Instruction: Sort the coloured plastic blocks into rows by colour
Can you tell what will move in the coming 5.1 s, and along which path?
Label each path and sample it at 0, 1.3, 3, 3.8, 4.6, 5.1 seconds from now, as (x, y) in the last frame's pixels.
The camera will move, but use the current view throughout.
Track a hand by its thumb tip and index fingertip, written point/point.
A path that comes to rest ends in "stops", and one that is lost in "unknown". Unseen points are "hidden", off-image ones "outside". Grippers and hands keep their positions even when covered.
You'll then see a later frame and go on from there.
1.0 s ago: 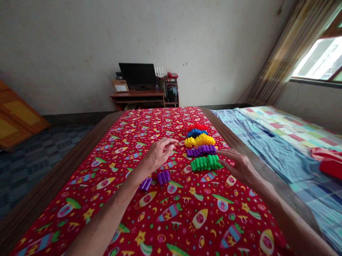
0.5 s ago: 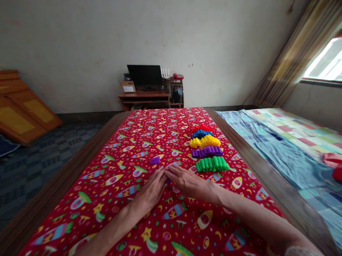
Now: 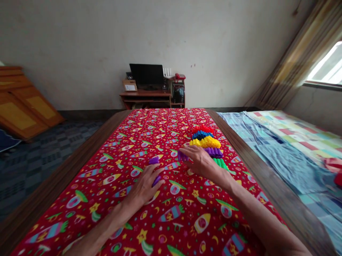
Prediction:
purple plastic block: (183, 155) (201, 152) (201, 152) (201, 152) hidden hidden
purple plastic block: (157, 181) (168, 177) hidden (195, 154) stops
purple plastic block: (154, 161) (154, 161) (155, 162) (171, 180) (208, 149) (206, 150)
left hand: (161, 179)/(163, 170) (166, 176)/(168, 183) (155, 165)/(157, 158) (169, 178)/(169, 168) (170, 182)/(173, 181) (170, 182)/(174, 182)
right hand: (184, 162)/(179, 155) (171, 179)/(168, 173) unknown

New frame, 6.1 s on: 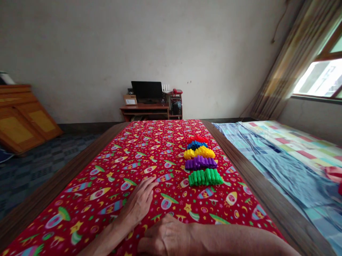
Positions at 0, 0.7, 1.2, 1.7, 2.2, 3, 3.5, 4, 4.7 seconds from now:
bunch of multicoloured plastic blocks: (200, 161) (200, 161) (200, 161) (199, 158) (190, 157) (127, 176) (128, 175) (114, 180) (118, 174)
blue plastic block: hidden hidden hidden hidden hidden (186, 151) (188, 149) (138, 161) hidden
left hand: (151, 191)/(159, 184) (151, 191)/(159, 184) (169, 192)/(168, 170) (211, 200)/(219, 182) (207, 179)/(211, 172) (133, 190)/(135, 177) (157, 209)/(164, 190) (145, 185)/(149, 180) (125, 189)/(132, 176)
right hand: outside/(145, 255) outside/(146, 252) (224, 132)/(212, 128) (213, 127)/(202, 131) unknown

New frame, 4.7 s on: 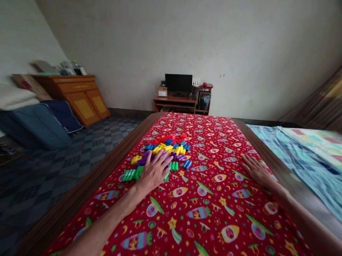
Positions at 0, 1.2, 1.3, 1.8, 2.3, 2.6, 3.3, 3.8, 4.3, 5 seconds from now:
bunch of multicoloured plastic blocks: (162, 154) (157, 163) (155, 166) (154, 171) (160, 164) (159, 162) (159, 168) (158, 166) (162, 164) (161, 160)
left hand: (169, 167)/(173, 158) (155, 146)/(151, 139) (158, 150)/(156, 142) (149, 194)/(156, 165) (158, 151)/(159, 146) (155, 134)/(156, 132) (150, 161)/(154, 151) (151, 175)/(156, 161) (138, 172)/(135, 159) (146, 198)/(152, 181)

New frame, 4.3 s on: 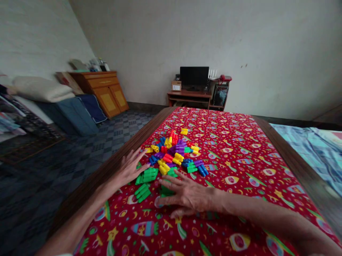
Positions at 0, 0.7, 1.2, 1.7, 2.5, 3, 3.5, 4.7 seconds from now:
left hand: (148, 163)/(146, 150) (154, 188)/(160, 173) (169, 140)/(171, 133) (143, 183)/(144, 168) (180, 125)/(181, 122) (178, 133)/(179, 126) (180, 138)/(185, 131) (159, 139)/(163, 136)
right hand: (169, 219)/(155, 201) (184, 156)/(181, 145) (187, 146)/(183, 143) (190, 172)/(186, 159) (199, 138)/(195, 138) (198, 140)/(194, 139) (192, 139)/(189, 137) (216, 141)/(217, 148)

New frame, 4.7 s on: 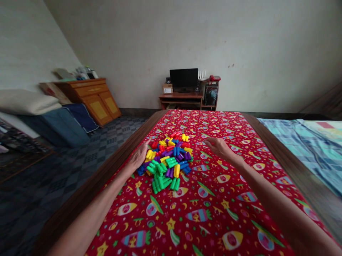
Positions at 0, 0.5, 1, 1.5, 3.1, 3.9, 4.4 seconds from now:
bunch of multicoloured plastic blocks: (167, 161) (186, 166) (187, 166) (192, 170) (197, 168) (204, 171) (205, 169)
left hand: (149, 145)/(154, 142) (181, 152)/(187, 151) (182, 129)/(181, 126) (210, 144)/(214, 147) (196, 141)/(200, 141) (193, 183)/(189, 154) (175, 141)/(179, 141)
right hand: (205, 142)/(207, 148) (227, 152)/(224, 151) (228, 150)/(223, 151) (229, 148)/(224, 146) (207, 141)/(203, 145) (224, 165)/(218, 156) (219, 158)/(219, 158)

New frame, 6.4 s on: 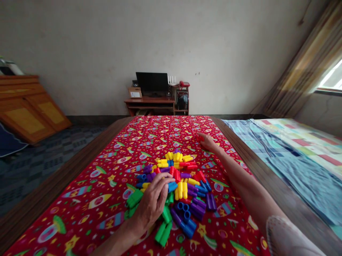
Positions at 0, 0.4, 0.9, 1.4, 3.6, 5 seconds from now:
red plastic block: (185, 164) (185, 164) (184, 161) (184, 160) (209, 138) (209, 139)
red plastic block: hidden hidden hidden hidden (183, 180) (217, 139)
left hand: (166, 185)/(176, 182) (166, 185)/(175, 183) (166, 186)/(175, 184) (166, 184)/(175, 183) (167, 179)/(171, 182) (163, 176)/(168, 179)
right hand: (200, 141)/(196, 133) (197, 142)/(192, 138) (188, 159)/(186, 158) (187, 161)/(181, 156) (211, 142)/(207, 138) (221, 139)/(219, 138)

